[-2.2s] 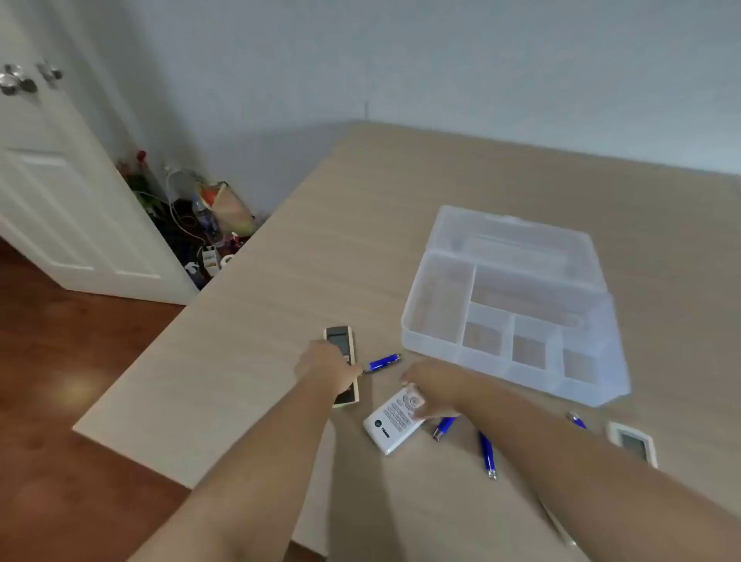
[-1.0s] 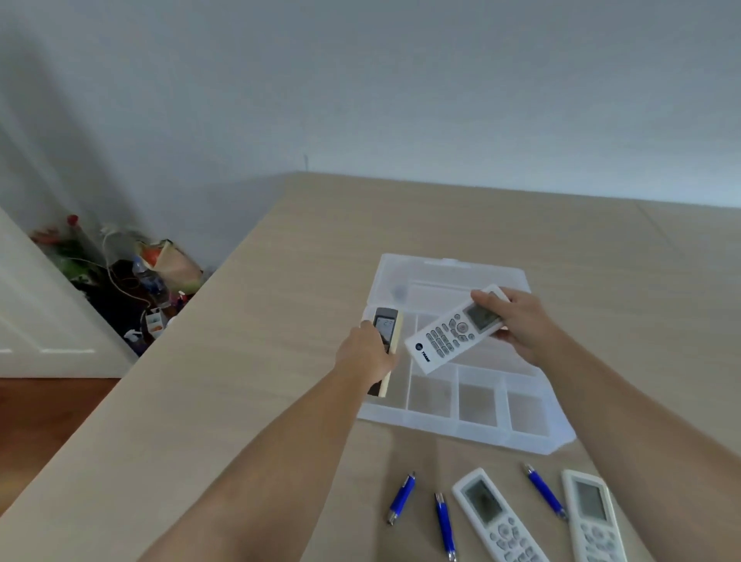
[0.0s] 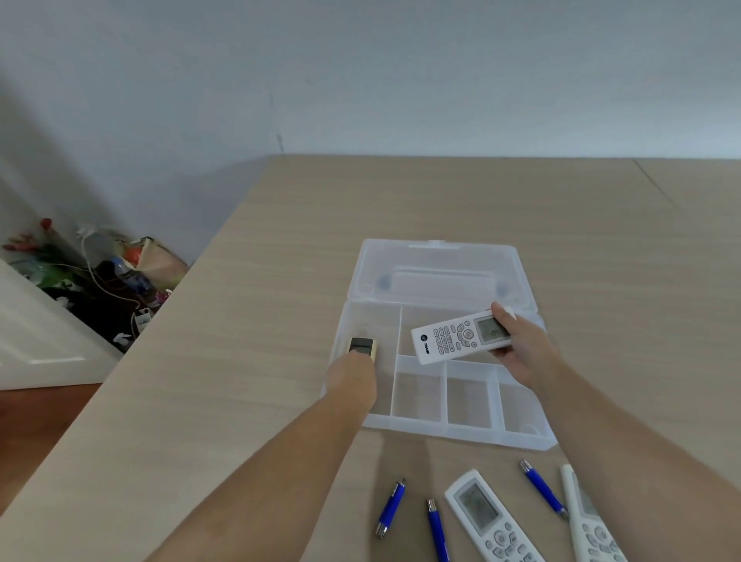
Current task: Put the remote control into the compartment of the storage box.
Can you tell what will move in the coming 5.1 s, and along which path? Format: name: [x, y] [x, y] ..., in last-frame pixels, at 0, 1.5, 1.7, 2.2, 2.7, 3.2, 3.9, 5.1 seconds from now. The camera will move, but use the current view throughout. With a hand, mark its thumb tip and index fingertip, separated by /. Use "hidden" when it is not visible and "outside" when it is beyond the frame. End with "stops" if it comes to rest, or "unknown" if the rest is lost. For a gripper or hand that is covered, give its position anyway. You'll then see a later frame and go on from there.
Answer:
black and cream remote control: [361, 353] hidden [357, 372] stops
white remote control: [463, 336] [446, 336] [466, 356] stops
white remote control: [494, 525] [494, 525] [494, 525] [503, 543] [521, 547] [429, 387] [400, 303] [467, 321]
white remote control: [592, 523] [592, 523] [592, 523] outside outside [606, 424] [447, 325] [456, 345]
left hand: [359, 381]/[357, 375] [399, 328]/[390, 335] [465, 361]/[454, 367] [488, 544]/[490, 484] [505, 555]/[497, 523] [460, 335]/[456, 370] [423, 311]/[424, 287] [455, 338]/[458, 314]
right hand: [489, 307]/[487, 316] [472, 332]/[476, 334] [529, 319]/[527, 325] [576, 502]/[622, 514] [604, 535]/[606, 503] [577, 351]/[575, 361] [472, 327]/[465, 325] [544, 362]/[556, 327]

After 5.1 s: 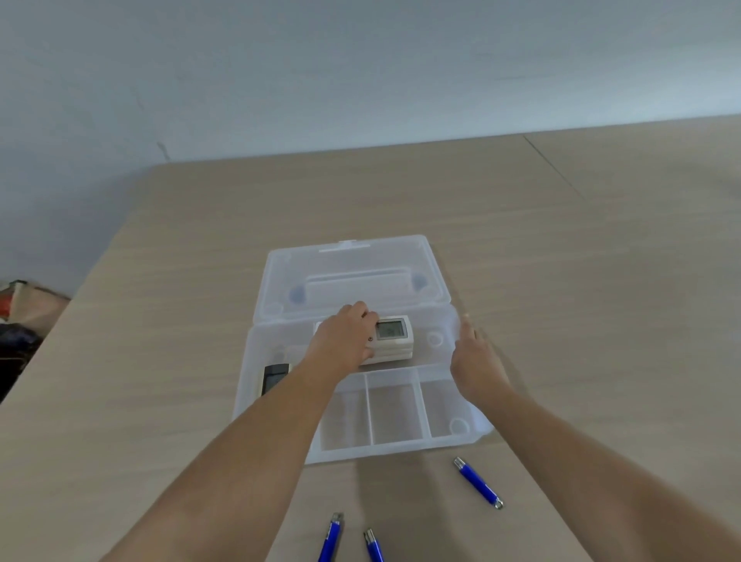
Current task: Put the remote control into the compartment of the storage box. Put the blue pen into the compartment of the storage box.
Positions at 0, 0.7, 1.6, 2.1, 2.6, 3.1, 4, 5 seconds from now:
blue pen: [239, 503] [239, 503] [259, 438] [386, 368] [393, 367] [426, 373] [463, 414] [454, 419]
blue pen: [331, 539] [331, 539] [355, 444] [469, 389] [466, 419] stops
blue pen: [374, 547] [374, 547] [374, 547] [374, 547] [374, 547] [374, 547] [374, 547] outside
blue pen: [478, 483] [478, 483] [478, 483] [478, 483] [478, 483] [478, 483] [478, 483] [450, 498]
left hand: [374, 345]/[374, 319] [286, 353]/[282, 359] [247, 459]/[243, 462] [391, 377]/[391, 338] [403, 376]/[401, 352] [434, 377]/[426, 348] [452, 395]/[451, 400] [382, 529]/[362, 550]
right hand: [464, 351]/[470, 313] [388, 374]/[381, 363] [370, 454]/[361, 446] [477, 371]/[473, 365] [457, 386]/[452, 394] [463, 376]/[455, 374] [477, 395]/[485, 400] [449, 509]/[459, 505]

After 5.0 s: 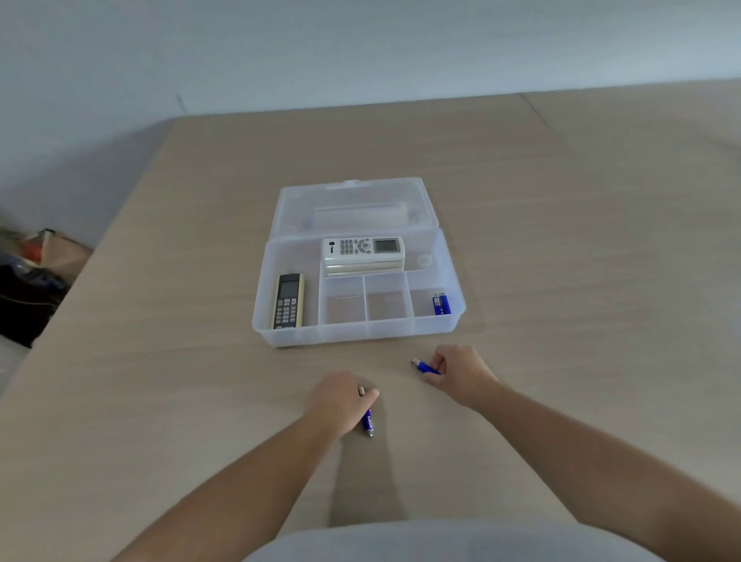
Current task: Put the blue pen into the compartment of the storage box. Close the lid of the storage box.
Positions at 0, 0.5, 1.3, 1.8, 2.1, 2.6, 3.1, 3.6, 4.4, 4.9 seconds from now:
blue pen: [366, 414] [383, 293] [399, 271] [404, 275] [415, 262] [425, 292] [427, 308] [424, 315] [420, 307] [420, 307]
blue pen: [428, 369] [447, 296] [428, 303] [447, 306] stops
clear plastic storage box lid: [353, 207] [353, 207] [353, 207] [353, 207] [353, 207] [353, 207] [353, 207] [353, 207] [353, 190] [348, 168]
left hand: [373, 387]/[357, 402] [388, 277]/[380, 282] [399, 258]/[392, 257] [407, 262]/[400, 258] [415, 256]/[424, 260] [426, 287]/[422, 283] [424, 291]/[424, 294] [430, 297]/[427, 298] [294, 223]/[272, 224] [291, 208]/[273, 223]
right hand: [427, 374]/[435, 373] [461, 293]/[450, 294] [428, 301]/[430, 301] [444, 274]/[433, 276] [451, 278]/[449, 275] [455, 274]/[449, 276] [451, 277]/[447, 278] [450, 277]/[447, 279] [428, 211]/[437, 217] [423, 209]/[431, 208]

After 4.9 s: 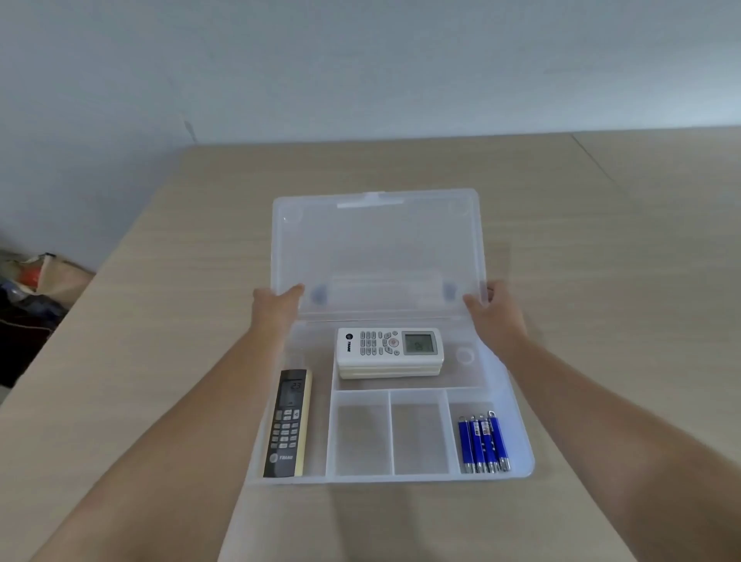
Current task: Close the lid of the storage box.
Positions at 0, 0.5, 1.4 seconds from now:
clear plastic storage box lid: [377, 251] [382, 308] [384, 415]
left hand: [301, 283]/[278, 294] [272, 294]/[247, 276] [360, 560]/[353, 457]
right hand: [467, 293]/[477, 289] [514, 297]/[522, 274] [454, 544]/[438, 457]

